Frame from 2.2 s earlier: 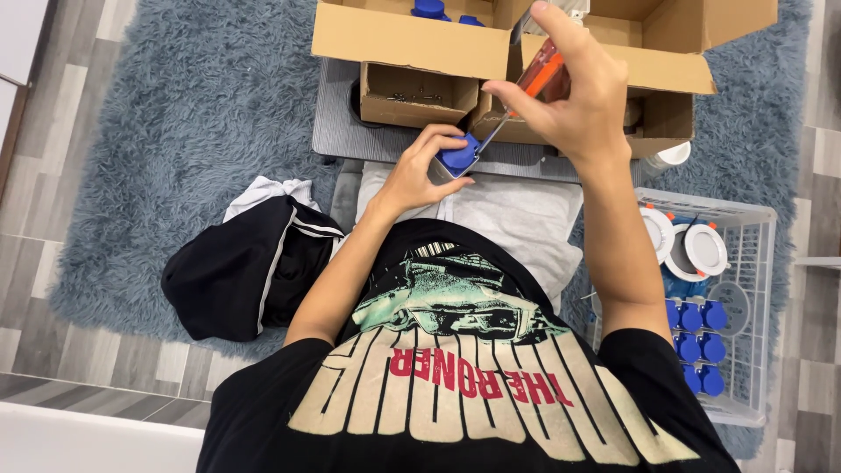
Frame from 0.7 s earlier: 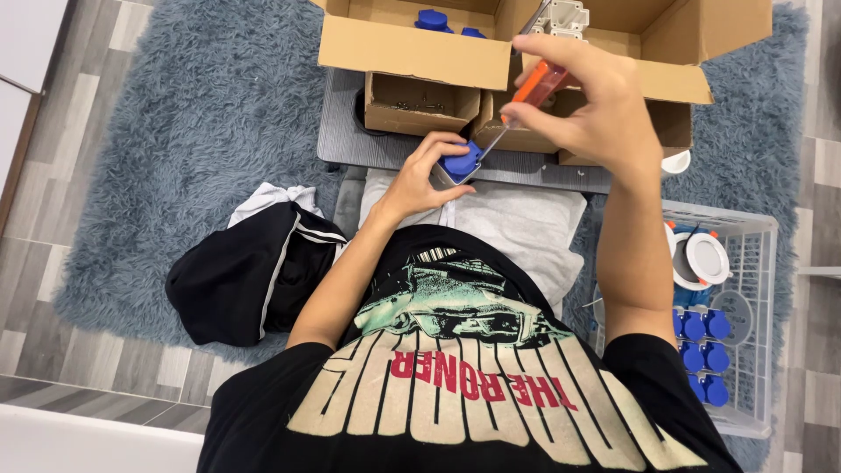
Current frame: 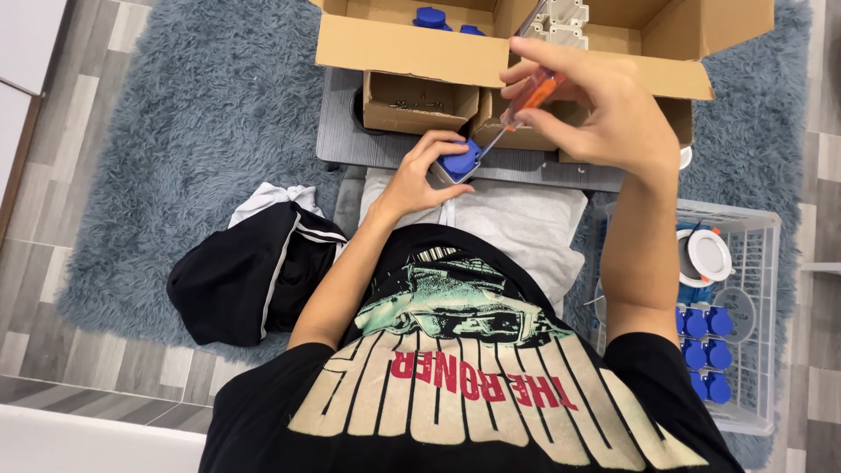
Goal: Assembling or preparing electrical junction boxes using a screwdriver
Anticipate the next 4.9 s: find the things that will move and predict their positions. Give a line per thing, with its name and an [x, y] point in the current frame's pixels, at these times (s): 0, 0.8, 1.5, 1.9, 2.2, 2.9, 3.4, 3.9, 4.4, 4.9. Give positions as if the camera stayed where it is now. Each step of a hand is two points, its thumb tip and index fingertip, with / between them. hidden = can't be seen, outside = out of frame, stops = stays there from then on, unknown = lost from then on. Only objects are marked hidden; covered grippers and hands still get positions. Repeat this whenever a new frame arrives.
orange-handled screwdriver: [520, 109] [520, 108] [512, 102] [514, 110] [521, 111] [516, 108] [520, 103] [494, 86] [491, 96] [561, 114]
gray socket box with blue cap: [457, 163] [457, 161] [455, 161] [456, 162] [456, 162] [456, 162] [455, 160] [460, 161] [471, 154] [476, 155]
left hand: [471, 191]/[466, 150] [464, 188]/[465, 150] [464, 187]/[464, 150] [464, 188]/[464, 150] [464, 188]/[464, 150] [466, 191]/[462, 152] [468, 194]/[462, 150] [457, 185]/[463, 145] [477, 184]/[461, 149] [424, 133]/[412, 102]
right hand: [520, 123]/[516, 42] [535, 122]/[522, 30] [501, 102]/[520, 22] [510, 119]/[519, 46] [488, 99]/[521, 40] [505, 124]/[522, 55] [514, 90]/[547, 36] [505, 91]/[536, 59] [502, 100]/[531, 73] [600, 119]/[635, 108]

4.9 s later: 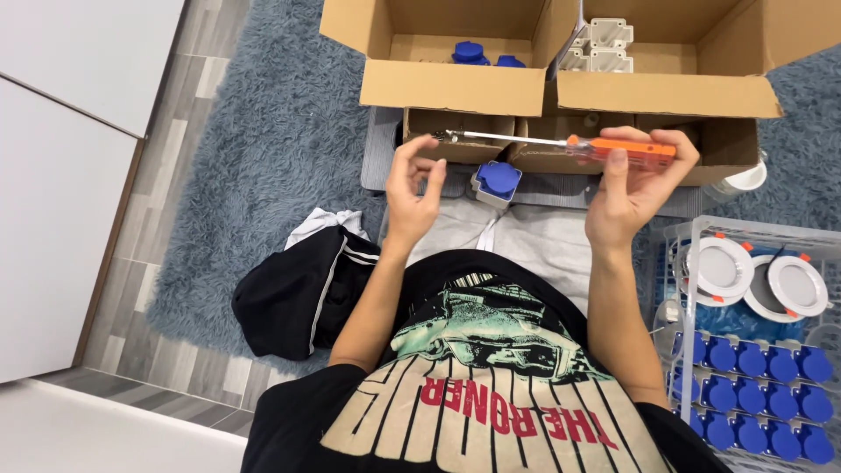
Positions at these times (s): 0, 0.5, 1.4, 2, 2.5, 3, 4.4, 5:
orange-handled screwdriver: [576, 143] [561, 164] [592, 169] [594, 177] [595, 177] [594, 177] [595, 178] [618, 161]
small metal screw: [451, 134] [450, 160] [473, 152] [467, 157] [473, 160] [473, 160] [474, 166] [486, 190]
left hand: [446, 165]/[433, 138] [446, 164]/[450, 150] [443, 120]/[451, 121] [463, 151]/[464, 151] [468, 156]/[471, 153] [464, 158]/[467, 152] [466, 170]/[466, 164] [489, 206]/[486, 180]
right hand: [617, 147]/[656, 134] [604, 160]/[640, 147] [649, 173]/[679, 163] [655, 183]/[683, 171] [654, 184]/[683, 172] [654, 185]/[682, 175] [644, 189]/[695, 167] [665, 151]/[759, 114]

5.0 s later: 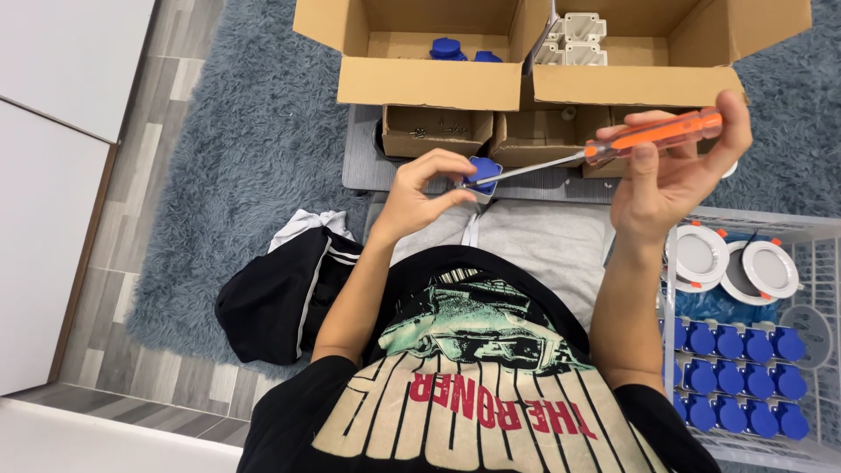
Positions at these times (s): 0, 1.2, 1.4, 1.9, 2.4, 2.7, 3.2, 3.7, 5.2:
orange-handled screwdriver: [598, 151] [559, 108] [547, 107] [537, 105] [528, 110] stops
small metal screw: [469, 184] [500, 159] [500, 164] [500, 169] [498, 172] hidden hidden hidden hidden
left hand: [474, 200]/[470, 175] [495, 196]/[482, 156] stops
right hand: [642, 140]/[730, 101] [583, 85]/[624, 45] [554, 99]/[589, 46] [515, 92]/[549, 31] [534, 125]/[529, 45] [503, 103]/[527, 43] [527, 124]/[526, 49] [535, 125]/[517, 47] [494, 112]/[522, 52]

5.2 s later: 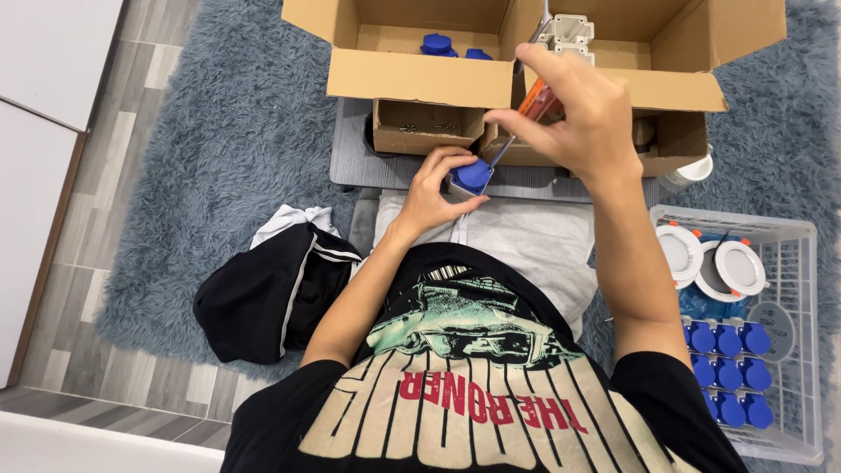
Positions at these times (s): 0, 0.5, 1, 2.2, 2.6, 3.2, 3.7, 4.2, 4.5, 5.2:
right hand: [490, 110]/[521, 51] [517, 129]/[519, 59] [532, 128]/[521, 41] [510, 114]/[520, 55] [534, 128]/[518, 53] [505, 98]/[530, 48] [510, 108]/[525, 49] [537, 132]/[527, 50] [512, 102]/[531, 46] [508, 101]/[531, 53]

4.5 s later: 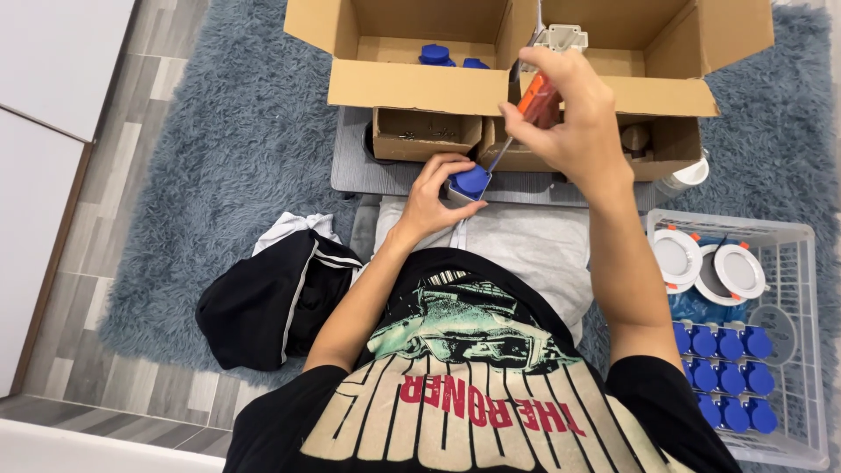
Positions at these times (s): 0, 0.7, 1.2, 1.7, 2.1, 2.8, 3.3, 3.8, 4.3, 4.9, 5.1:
orange-handled screwdriver: [520, 114] [523, 120] [519, 121] [519, 118] [520, 124] [516, 113] [482, 130] [485, 132] [492, 135] [508, 132] [528, 133]
left hand: [482, 205]/[472, 167] [481, 205]/[471, 168] [481, 204]/[471, 167] [481, 205]/[472, 167] [481, 205]/[471, 167] [476, 206]/[468, 170] [466, 202]/[458, 167] [474, 200]/[454, 166] [462, 189]/[441, 160] [448, 181]/[431, 156] [432, 173]/[418, 146]
right hand: [506, 109]/[523, 56] [502, 109]/[523, 62] [523, 136]/[518, 63] [512, 126]/[524, 53] [501, 118]/[528, 65] [539, 111]/[581, 80] [487, 131]/[508, 109] [495, 128]/[514, 107] [504, 128]/[522, 108] [528, 126]/[550, 97] [570, 128]/[602, 105]

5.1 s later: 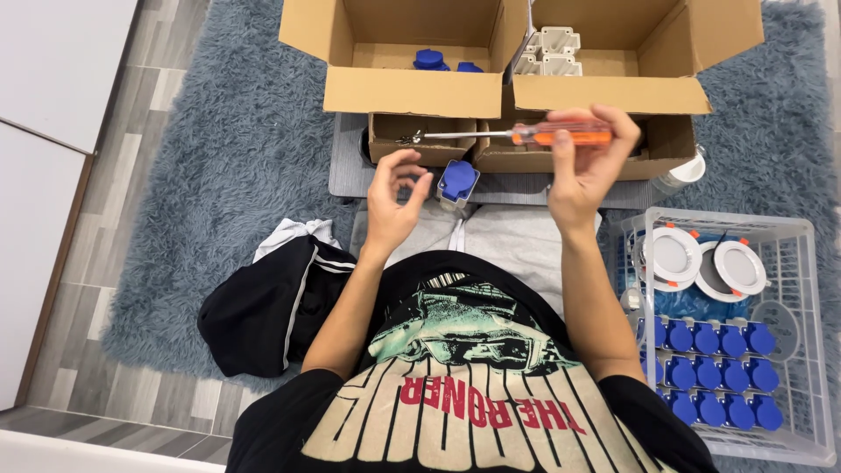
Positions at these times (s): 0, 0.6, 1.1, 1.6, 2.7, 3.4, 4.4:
orange-handled screwdriver: [522, 134] [531, 158] [549, 154] [574, 149] [563, 156] [560, 158] [583, 145]
small metal screw: [417, 137] [415, 169] [439, 157] [456, 140] [445, 149] [443, 153] [493, 186]
left hand: [429, 176]/[414, 150] [416, 175]/[420, 160] [431, 159]/[436, 148] [425, 113]/[436, 109] [440, 152]/[436, 148] [440, 156]/[438, 153] [459, 193]/[455, 154]
right hand: [563, 128]/[594, 104] [586, 148]/[615, 128] [608, 147]/[639, 128] [637, 150]/[668, 135] [625, 157]/[650, 139] [614, 162]/[655, 138] [616, 126]/[680, 89]

